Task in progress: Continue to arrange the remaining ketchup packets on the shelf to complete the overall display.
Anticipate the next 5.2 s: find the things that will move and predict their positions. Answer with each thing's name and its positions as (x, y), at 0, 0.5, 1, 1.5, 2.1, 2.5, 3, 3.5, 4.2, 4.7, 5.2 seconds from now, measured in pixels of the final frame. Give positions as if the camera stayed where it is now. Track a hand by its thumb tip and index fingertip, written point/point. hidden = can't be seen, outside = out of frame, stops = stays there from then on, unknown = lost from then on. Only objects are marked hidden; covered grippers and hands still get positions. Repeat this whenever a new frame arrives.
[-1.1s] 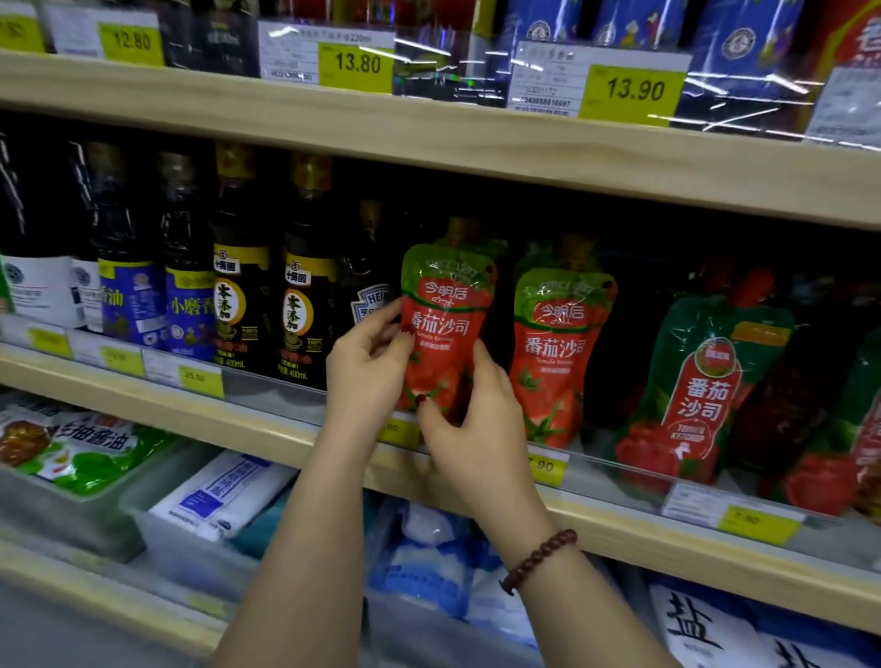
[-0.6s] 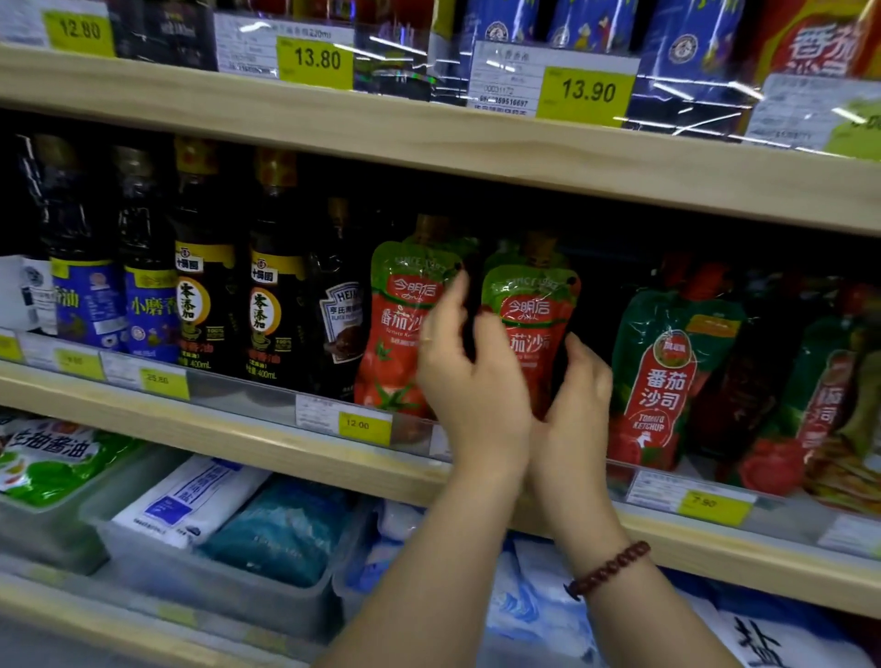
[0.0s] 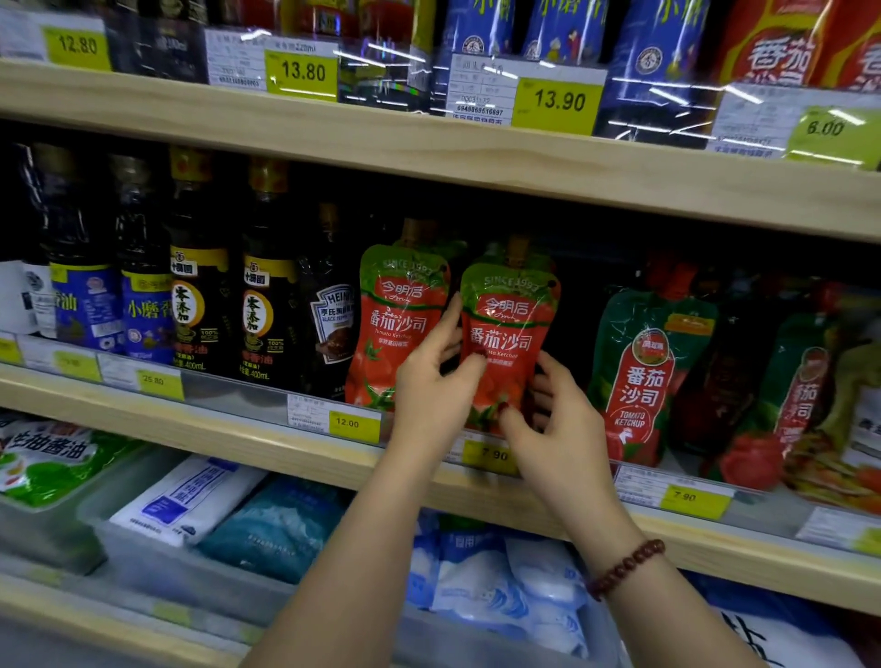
left hand: (484, 354)/(463, 291) (516, 394)/(459, 290) (548, 361)/(509, 292) (649, 414)/(619, 320) (727, 448)/(706, 387) (744, 494)/(722, 488) (746, 495)/(727, 492) (735, 485)/(714, 478) (763, 475)/(735, 367) (711, 488)/(720, 436) (634, 477)/(637, 463)
right hand: (496, 401)/(523, 338) (603, 474)/(610, 432) (668, 470)/(680, 469) (679, 494)/(690, 483) (780, 474)/(826, 432) (732, 431)/(768, 388) (728, 423)/(804, 407) (725, 428)/(782, 408) (797, 421)/(809, 387) (786, 458)/(795, 440) (722, 472)/(727, 492)

